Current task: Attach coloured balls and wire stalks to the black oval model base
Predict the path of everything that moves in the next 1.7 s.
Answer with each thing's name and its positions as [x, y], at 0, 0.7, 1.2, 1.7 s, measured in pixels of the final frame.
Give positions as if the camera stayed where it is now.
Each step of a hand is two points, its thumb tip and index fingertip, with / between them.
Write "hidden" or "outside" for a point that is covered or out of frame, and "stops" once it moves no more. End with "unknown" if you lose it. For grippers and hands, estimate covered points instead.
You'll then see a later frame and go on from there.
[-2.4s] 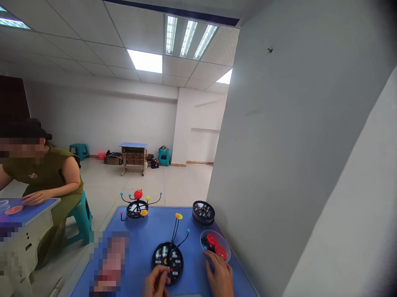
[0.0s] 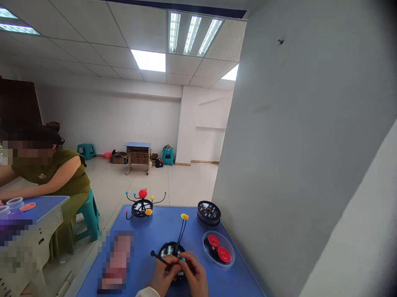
small blue ball: [183, 259] [187, 259] [198, 254] hidden
medium curved black stalk: [163, 261] [174, 268] [172, 275] [165, 261]
right hand: [181, 259]/[179, 256] [188, 258]/[185, 252] [196, 251]/[196, 245] [195, 254]/[191, 247]

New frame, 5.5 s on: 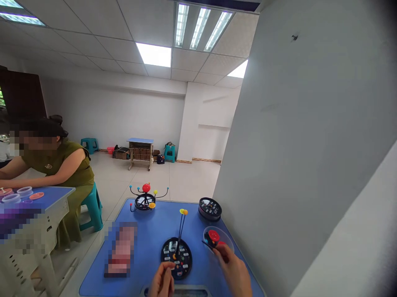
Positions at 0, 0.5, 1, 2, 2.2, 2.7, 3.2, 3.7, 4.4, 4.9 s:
small orange ball: [186, 212] [186, 212] [201, 221] [194, 214] [199, 228] [194, 246] [184, 252] [181, 255] [184, 259] hidden
long curved black stalk: [181, 232] [181, 232] [192, 235] [184, 231] [185, 244] [172, 249] [173, 239] [158, 239] hidden hidden
black stalk with yellow ringed ball: [180, 229] [180, 229] [188, 229] [191, 232] stops
left hand: [168, 260]/[175, 265] [174, 252]/[176, 248] [174, 247]/[179, 248] [170, 235]/[172, 233] [161, 239]/[162, 236] [161, 245]/[161, 239] [179, 255]/[182, 264] [178, 253]/[179, 265] unknown
right hand: [213, 246]/[211, 249] [199, 245]/[195, 241] [183, 254]/[179, 238] [188, 248]/[191, 231] [198, 243]/[202, 230] [193, 246]/[190, 240] [181, 254]/[180, 249] [178, 259]/[176, 251] [179, 255]/[175, 264] [179, 255]/[180, 269]

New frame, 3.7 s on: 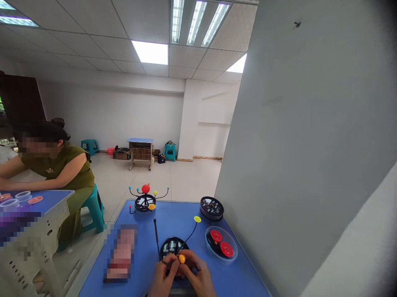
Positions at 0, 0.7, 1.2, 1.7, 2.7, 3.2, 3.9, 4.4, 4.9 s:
small orange ball: [182, 259] [185, 262] hidden hidden [218, 248] [224, 258] stops
long curved black stalk: [158, 243] hidden hidden hidden hidden [177, 261] [169, 252] [180, 261] [182, 266]
right hand: [179, 263]/[177, 253] [180, 258]/[177, 267] [181, 258]/[182, 272] [188, 255]/[184, 269] [213, 244]/[216, 235] [182, 261]/[178, 263] [195, 248]/[192, 245] [183, 259]/[179, 263] [180, 265]/[179, 277]

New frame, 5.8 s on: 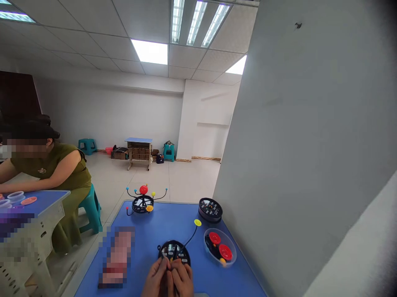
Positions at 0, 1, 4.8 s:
long curved black stalk: [167, 263] [174, 275] [220, 246]
right hand: [170, 268]/[162, 265] [173, 267]/[166, 272] [223, 248]/[222, 256]

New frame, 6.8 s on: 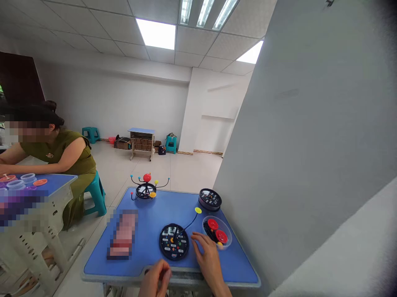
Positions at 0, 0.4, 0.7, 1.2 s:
left hand: [170, 258]/[172, 268] [172, 238]/[177, 235] [175, 233]/[178, 235] [178, 225]/[180, 225]
right hand: [194, 238]/[189, 234] [185, 241]/[178, 235] [183, 241]/[176, 239] [182, 243]/[174, 242]

